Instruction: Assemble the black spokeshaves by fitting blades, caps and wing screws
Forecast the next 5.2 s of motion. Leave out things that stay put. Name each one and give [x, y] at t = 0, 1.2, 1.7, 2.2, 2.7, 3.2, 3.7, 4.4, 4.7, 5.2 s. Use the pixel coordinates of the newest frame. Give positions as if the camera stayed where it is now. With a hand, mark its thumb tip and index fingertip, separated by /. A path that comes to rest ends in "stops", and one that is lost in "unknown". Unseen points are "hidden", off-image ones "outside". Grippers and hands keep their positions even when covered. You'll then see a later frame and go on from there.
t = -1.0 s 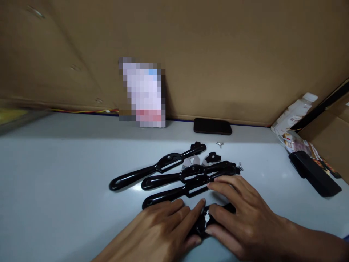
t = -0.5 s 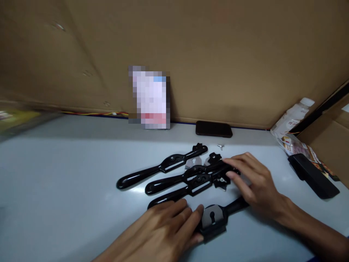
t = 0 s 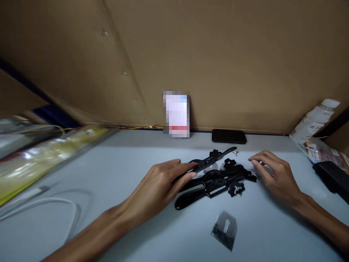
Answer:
black spokeshave body: [206, 162] [195, 169] [217, 225] [217, 228] [218, 231] [223, 220] [223, 222] [227, 226] stops
slotted steel blade: [225, 230] [225, 230] [225, 230] [225, 230] [225, 230] [222, 191] [226, 192] [226, 221] [227, 221] [227, 211]
left hand: [194, 170]/[195, 174] [188, 166]/[188, 173] [206, 211]/[208, 225] unknown
right hand: [254, 160]/[250, 164] [220, 240]/[209, 208] [243, 179]/[231, 168] [253, 165]/[244, 165] [249, 169]/[248, 172] [240, 190]/[228, 185] [231, 198]/[226, 185] [230, 211]/[232, 217] [231, 213]/[231, 219] [261, 155]/[261, 160]

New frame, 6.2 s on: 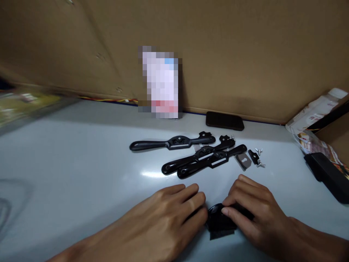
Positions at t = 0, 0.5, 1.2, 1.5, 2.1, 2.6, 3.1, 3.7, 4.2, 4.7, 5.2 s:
black spokeshave cap: [219, 217] [220, 219] [220, 216] [221, 215] [223, 223] stops
silver wing screw: [259, 151] [259, 151] [259, 151] [259, 151] [260, 150] [223, 211] [225, 213] [226, 215] [226, 215] [224, 211] [224, 215]
left hand: [196, 216]/[200, 225] [219, 226]/[216, 204] [208, 220]/[216, 201] [205, 221]/[217, 199] [200, 217]/[205, 215] [199, 219]/[206, 227] [192, 216]/[201, 231] [198, 223]/[210, 231] [191, 223]/[206, 232] [193, 226]/[206, 234] [193, 225]/[210, 227]
right hand: [224, 203]/[226, 215] [224, 207]/[217, 208] [228, 195]/[224, 200] [262, 144]/[259, 146] [261, 148]/[257, 148] [227, 207]/[224, 217] [226, 207]/[218, 217] [223, 206]/[223, 216] [227, 204]/[230, 220] [228, 203]/[233, 219] [224, 206]/[229, 219]

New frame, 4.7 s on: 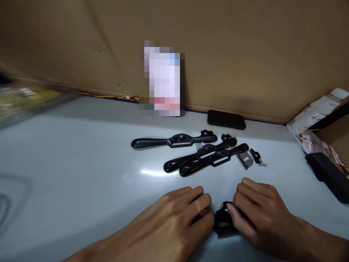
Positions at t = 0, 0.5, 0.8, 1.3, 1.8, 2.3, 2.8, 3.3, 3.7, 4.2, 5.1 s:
silver wing screw: [227, 209] [227, 213] [229, 212] [229, 213] [229, 213] [230, 215] [231, 216] [231, 214] stops
left hand: [196, 224]/[208, 232] [196, 223]/[212, 225] [195, 222]/[208, 231] [195, 224]/[209, 231] [203, 219]/[213, 224] [202, 220]/[215, 221] [196, 223]/[225, 205] [185, 227]/[222, 207] [187, 226]/[223, 207] [189, 223]/[224, 205] [204, 219]/[215, 222]
right hand: [230, 201]/[235, 218] [227, 204]/[231, 217] [229, 214]/[237, 230] [230, 219]/[238, 229] [229, 222]/[233, 223] [231, 205]/[235, 215] [233, 200]/[241, 219] [234, 228]/[240, 239] [236, 214]/[245, 234] [238, 210]/[231, 215] [237, 214]/[239, 221]

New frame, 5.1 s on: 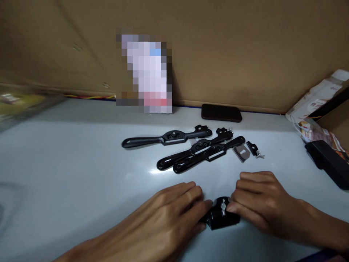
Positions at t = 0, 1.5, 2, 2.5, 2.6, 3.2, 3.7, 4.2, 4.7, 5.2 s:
black spokeshave body: [223, 216] [221, 216] [221, 217] [199, 223] [168, 217] [30, 183] stops
black spokeshave cap: [223, 214] [223, 214] [223, 214] [196, 223] [163, 219] [90, 199] [27, 181] stops
silver wing screw: [224, 207] [223, 207] [224, 209] [204, 210] [175, 206] hidden hidden hidden hidden hidden
black spokeshave body: [215, 151] [215, 151] [215, 151] [215, 151] [215, 151] [215, 151] [211, 160] [221, 201] [225, 207] [224, 208]
black spokeshave cap: [252, 148] [252, 148] [252, 148] [252, 148] [252, 148] [252, 148] [250, 147] [248, 144] [227, 197] [223, 206]
left hand: [199, 214]/[211, 216] [188, 215]/[204, 224] [190, 216]/[205, 226] [174, 212]/[178, 217] [141, 195]/[148, 210] [115, 118]/[128, 125] [178, 178]/[194, 178] [176, 205]/[207, 201] [200, 208]/[209, 206] [198, 209]/[210, 209]
right hand: [229, 208]/[235, 213] [222, 211]/[222, 201] [219, 210]/[231, 211] [246, 181]/[235, 171] [246, 179]/[236, 168] [266, 140]/[261, 145] [252, 148]/[259, 147] [250, 143]/[251, 151] [230, 185]/[232, 194] [230, 191]/[228, 197]

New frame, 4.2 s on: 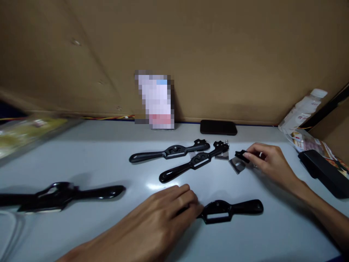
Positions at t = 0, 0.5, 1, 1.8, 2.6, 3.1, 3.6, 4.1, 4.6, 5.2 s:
black spokeshave body: [217, 212] [221, 217] [220, 218] [221, 217] [221, 219] [220, 217] [221, 217] [221, 216] [221, 217] [226, 228]
black spokeshave cap: [243, 156] [222, 206] [219, 215] [219, 216] [219, 216] [219, 216] [221, 215] [221, 213] [220, 215] [223, 225]
slotted steel blade: [237, 164] [237, 164] [237, 164] [227, 186] [215, 205] [217, 207] [226, 204] [226, 204] hidden hidden
silver wing screw: [255, 166] [255, 166] [255, 166] [255, 166] [255, 166] [255, 166] [254, 167] [247, 167] [216, 202] hidden
left hand: [176, 215]/[205, 211] [197, 218]/[207, 217] [195, 219]/[207, 219] [198, 220]/[208, 221] [195, 220]/[206, 220] [188, 215]/[206, 216] [182, 222]/[218, 210] [179, 227]/[216, 211] [181, 230]/[213, 217] [191, 228]/[214, 227]
right hand: [244, 155]/[245, 162] [225, 195]/[227, 203] [225, 201]/[224, 207] [229, 179]/[225, 176] [222, 200]/[211, 204] [226, 200]/[221, 212] [257, 163]/[264, 167] [250, 168]/[244, 169] [221, 204]/[214, 212] [223, 215]/[218, 224]

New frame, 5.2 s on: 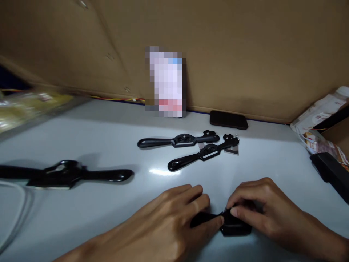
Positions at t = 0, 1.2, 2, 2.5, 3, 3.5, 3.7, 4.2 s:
black spokeshave body: [236, 223] [231, 211] [231, 210] [230, 209] [231, 208] [232, 206] stops
black spokeshave cap: [235, 221] [232, 205] stops
left hand: [201, 220]/[224, 221] [208, 210]/[203, 227] [205, 210]/[208, 222] [205, 210]/[225, 200] [206, 209]/[220, 208] [205, 208]/[222, 202] [205, 206]/[219, 206] [206, 207]/[220, 205]
right hand: [232, 210]/[227, 218] [237, 189]/[245, 212] [253, 197]/[252, 214] [247, 200]/[232, 196] [252, 200]/[232, 198] [251, 184]/[242, 194] [247, 185]/[236, 194] [252, 191]/[241, 200]

